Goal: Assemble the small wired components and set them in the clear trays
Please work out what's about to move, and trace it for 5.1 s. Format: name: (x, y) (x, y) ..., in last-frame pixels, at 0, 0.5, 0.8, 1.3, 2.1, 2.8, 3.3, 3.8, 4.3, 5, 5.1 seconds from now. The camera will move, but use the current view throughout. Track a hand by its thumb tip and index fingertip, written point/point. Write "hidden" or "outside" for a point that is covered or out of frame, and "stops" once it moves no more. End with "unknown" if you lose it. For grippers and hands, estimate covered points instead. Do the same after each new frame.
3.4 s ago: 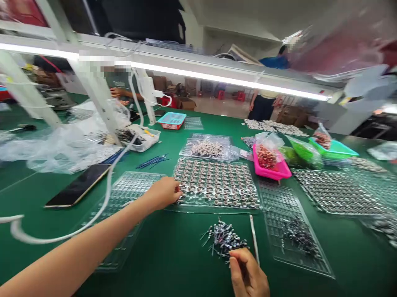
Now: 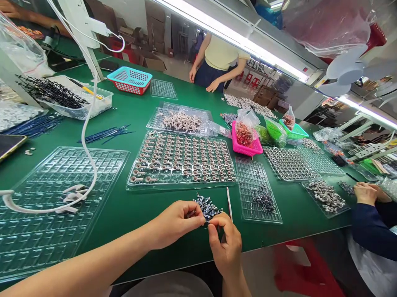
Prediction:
white earbud shell: hidden hidden hidden hidden (201, 211) (202, 215) (205, 218) (205, 219) stops
small dark wired circuit board: (207, 223) (211, 223) (211, 223) (221, 223) (218, 222) (211, 220) (210, 222) (208, 222) (208, 223) hidden hidden
left hand: (208, 219)/(199, 225) (202, 221)/(199, 229) (201, 221)/(198, 228) (203, 215)/(201, 222) (204, 215)/(209, 212) (206, 219)/(206, 215) (205, 222)/(207, 217) (206, 223)/(208, 218) stops
right hand: (213, 226)/(210, 228) (218, 224)/(215, 228) (219, 224)/(216, 228) (226, 222)/(222, 224) (222, 225)/(220, 224) (218, 225)/(215, 224) (216, 225)/(214, 224) (214, 225)/(211, 224) (212, 226)/(210, 220) stops

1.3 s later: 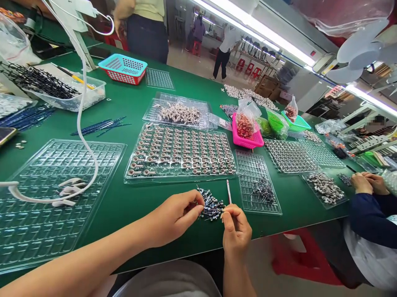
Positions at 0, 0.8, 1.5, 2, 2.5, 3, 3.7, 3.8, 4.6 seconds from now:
white earbud shell: hidden (201, 204) (202, 207) (205, 210) (205, 212) (206, 213) (205, 213) (205, 214) (210, 210)
small dark wired circuit board: (221, 214) (218, 214) (211, 212) (209, 214) (208, 214) (208, 215) hidden hidden hidden
left hand: (203, 207)/(200, 215) (203, 207)/(209, 204) (205, 212)/(205, 207) (205, 214)/(207, 209) (206, 216)/(208, 210) (207, 217)/(211, 212) (208, 217)/(211, 213) (208, 218)/(211, 210) (203, 211)/(209, 210)
right hand: (225, 213)/(222, 216) (222, 217)/(220, 216) (218, 217)/(215, 216) (216, 217)/(214, 216) (214, 217)/(211, 216) (212, 218)/(210, 212) (210, 219)/(209, 213) (210, 220)/(209, 214) (216, 216)/(214, 218)

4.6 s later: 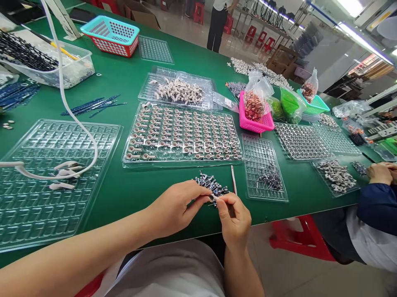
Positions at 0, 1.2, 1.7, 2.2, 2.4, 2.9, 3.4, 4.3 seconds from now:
metal tweezers: (234, 181) (233, 185) (261, 217) (239, 216) (236, 216) (235, 217) (234, 199) (233, 180)
white earbud shell: (214, 197) (202, 185) (203, 186) (203, 190) (203, 191) (207, 193) (205, 193) (205, 188)
left hand: (206, 198)/(212, 197) (207, 182)/(209, 187) (207, 183)/(207, 188) (208, 186)/(208, 190) (209, 185)/(209, 190) (209, 186)/(209, 190) (212, 191)/(211, 191) (211, 187)/(206, 189)
right hand: (220, 202)/(218, 204) (241, 196)/(239, 189) (236, 209)/(240, 210) (218, 206)/(221, 203) (216, 207)/(217, 202) (215, 206)/(214, 201) (218, 200)/(215, 200) (233, 193)/(236, 184)

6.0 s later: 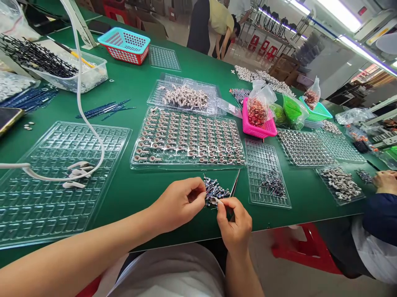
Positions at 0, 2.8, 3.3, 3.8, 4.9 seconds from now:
white earbud shell: (215, 200) (185, 160) hidden hidden hidden
white earbud shell: hidden hidden (199, 161) hidden (189, 187)
left hand: (206, 194)/(202, 201) (187, 165)/(189, 160) (206, 162)/(200, 162) (205, 158)/(200, 163) (190, 189)/(198, 183)

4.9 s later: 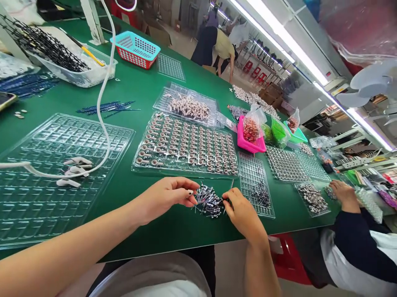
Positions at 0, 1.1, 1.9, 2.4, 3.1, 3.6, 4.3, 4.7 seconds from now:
white earbud shell: (191, 193) hidden hidden hidden hidden (206, 197) (203, 198) (205, 202)
small dark wired circuit board: (222, 200) (210, 209) (210, 211) (209, 212) (219, 214) stops
left hand: (194, 195)/(198, 190) (212, 205)/(203, 209) (213, 208)/(203, 214) (209, 208)/(202, 214) (202, 201)/(199, 207) (205, 203)/(208, 200) (210, 201)/(210, 195) (209, 204)/(208, 203)
right hand: (227, 201)/(223, 201) (211, 215)/(211, 212) (212, 216)/(213, 212) (214, 216)/(211, 216) (222, 213)/(219, 213) stops

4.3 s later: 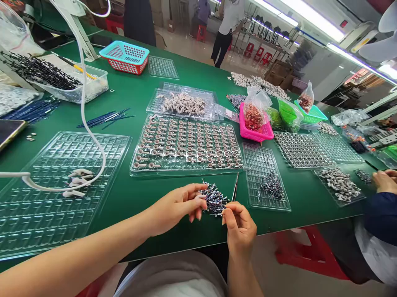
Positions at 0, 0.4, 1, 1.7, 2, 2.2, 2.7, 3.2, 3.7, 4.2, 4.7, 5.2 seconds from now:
white earbud shell: (201, 196) (204, 200) (204, 200) (204, 200) (206, 203) (208, 205) (208, 207) (208, 209) stops
small dark wired circuit board: (223, 210) (223, 211) (219, 211) (216, 209) (213, 209) (212, 209) (211, 210) (211, 212) hidden hidden hidden hidden
left hand: (208, 199)/(210, 192) (207, 202)/(208, 201) (209, 203)/(208, 203) (209, 204)/(206, 203) (207, 207)/(209, 203) (206, 209)/(209, 203) (205, 209)/(210, 203) (206, 212)/(212, 207) (207, 215)/(212, 209) stops
right hand: (227, 210)/(224, 210) (227, 212)/(225, 211) (223, 214)/(221, 211) (221, 214)/(219, 213) (219, 214)/(218, 213) (218, 214)/(217, 213) (217, 214)/(215, 214) (215, 216)/(212, 214) (215, 216)/(213, 211) (214, 218)/(212, 214) (213, 218)/(211, 213) (212, 218)/(209, 215)

